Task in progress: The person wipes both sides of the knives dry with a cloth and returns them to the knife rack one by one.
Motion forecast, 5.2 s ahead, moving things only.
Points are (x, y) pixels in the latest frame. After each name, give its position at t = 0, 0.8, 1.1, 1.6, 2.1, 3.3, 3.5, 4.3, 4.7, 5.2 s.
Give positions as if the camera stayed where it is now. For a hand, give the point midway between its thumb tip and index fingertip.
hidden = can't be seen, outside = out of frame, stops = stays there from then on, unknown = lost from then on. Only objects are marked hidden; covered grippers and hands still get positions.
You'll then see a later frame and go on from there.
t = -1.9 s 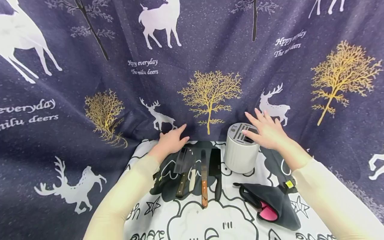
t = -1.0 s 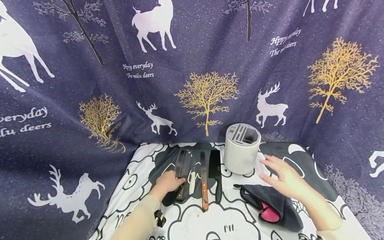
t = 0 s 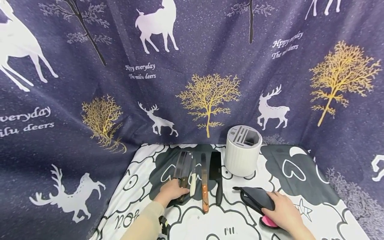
steel cleaver with brown wooden handle: (183, 173) (183, 173) (183, 172) (182, 171) (181, 169) (171, 167) (172, 166) (195, 161) (206, 159) (215, 156)
dark gray and pink cloth: (263, 204) (262, 203) (262, 202) (261, 202) (262, 202) (266, 200) (270, 196) (280, 166) (267, 148) (236, 148)
left hand: (184, 189) (184, 190) (183, 191) (180, 188) (179, 185) (165, 180) (166, 181) (188, 181) (199, 179) (212, 177)
right hand: (264, 203) (264, 202) (265, 202) (265, 202) (266, 202) (275, 198) (280, 194) (288, 161) (276, 141) (241, 136)

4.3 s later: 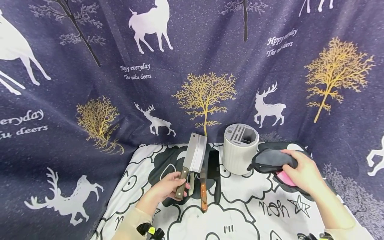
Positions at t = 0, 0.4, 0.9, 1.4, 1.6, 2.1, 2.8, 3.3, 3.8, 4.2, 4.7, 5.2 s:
steel cleaver with brown wooden handle: (192, 161) (203, 159) (212, 155) (211, 165) (211, 166) (209, 167) (209, 166) (210, 166) (211, 160) (209, 157) (206, 160) (203, 162)
dark gray and pink cloth: (276, 163) (263, 145) (232, 147) (221, 158) (220, 156) (214, 153) (213, 154) (214, 154) (216, 147) (214, 144) (211, 150) (212, 156)
left hand: (186, 180) (196, 178) (209, 176) (214, 176) (215, 177) (214, 177) (212, 175) (212, 176) (213, 176) (209, 173) (208, 170) (207, 171)
right hand: (284, 158) (271, 138) (237, 134) (213, 144) (211, 146) (207, 153) (209, 157) (210, 153) (212, 143) (209, 139) (207, 147) (211, 156)

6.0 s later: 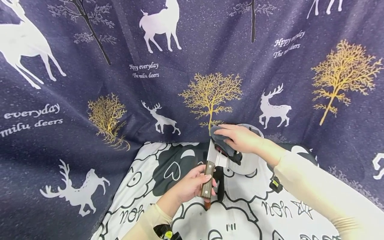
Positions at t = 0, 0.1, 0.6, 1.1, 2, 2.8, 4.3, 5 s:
steel cleaver with brown wooden handle: (215, 157) (215, 157) (213, 159) (209, 163) (210, 160) (209, 162) (216, 162) (211, 165)
dark gray and pink cloth: (224, 143) (225, 143) (223, 147) (218, 156) (216, 145) (215, 149) (223, 148) (216, 154)
right hand: (219, 137) (219, 135) (216, 142) (210, 155) (210, 143) (208, 147) (220, 147) (212, 154)

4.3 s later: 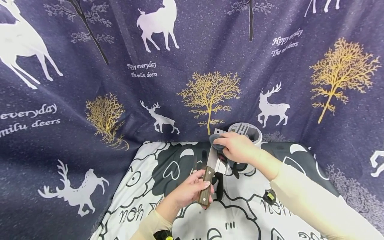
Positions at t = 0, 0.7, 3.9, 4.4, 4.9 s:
steel cleaver with brown wooden handle: (214, 161) (210, 164) (220, 159) (220, 159) (213, 153)
dark gray and pink cloth: (221, 147) (215, 153) hidden hidden (225, 160)
left hand: (211, 181) (210, 179) (215, 182) (215, 182) (211, 173)
right hand: (218, 146) (211, 153) unknown

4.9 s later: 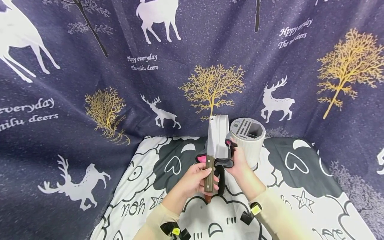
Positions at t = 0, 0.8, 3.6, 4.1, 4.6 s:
steel cleaver with brown wooden handle: (215, 149) (216, 152) (225, 156) (218, 151) (220, 153)
left hand: (213, 170) (214, 174) (223, 179) (217, 172) (217, 175)

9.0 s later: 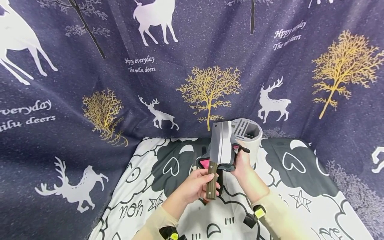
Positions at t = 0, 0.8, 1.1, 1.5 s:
steel cleaver with brown wooden handle: (218, 155) (225, 166) (227, 167) (228, 163)
dark gray and pink cloth: (231, 160) (244, 146) (247, 146) (248, 144)
left hand: (216, 176) (218, 192) (219, 186) (220, 179)
right hand: (230, 142) (240, 132) (243, 133) (245, 130)

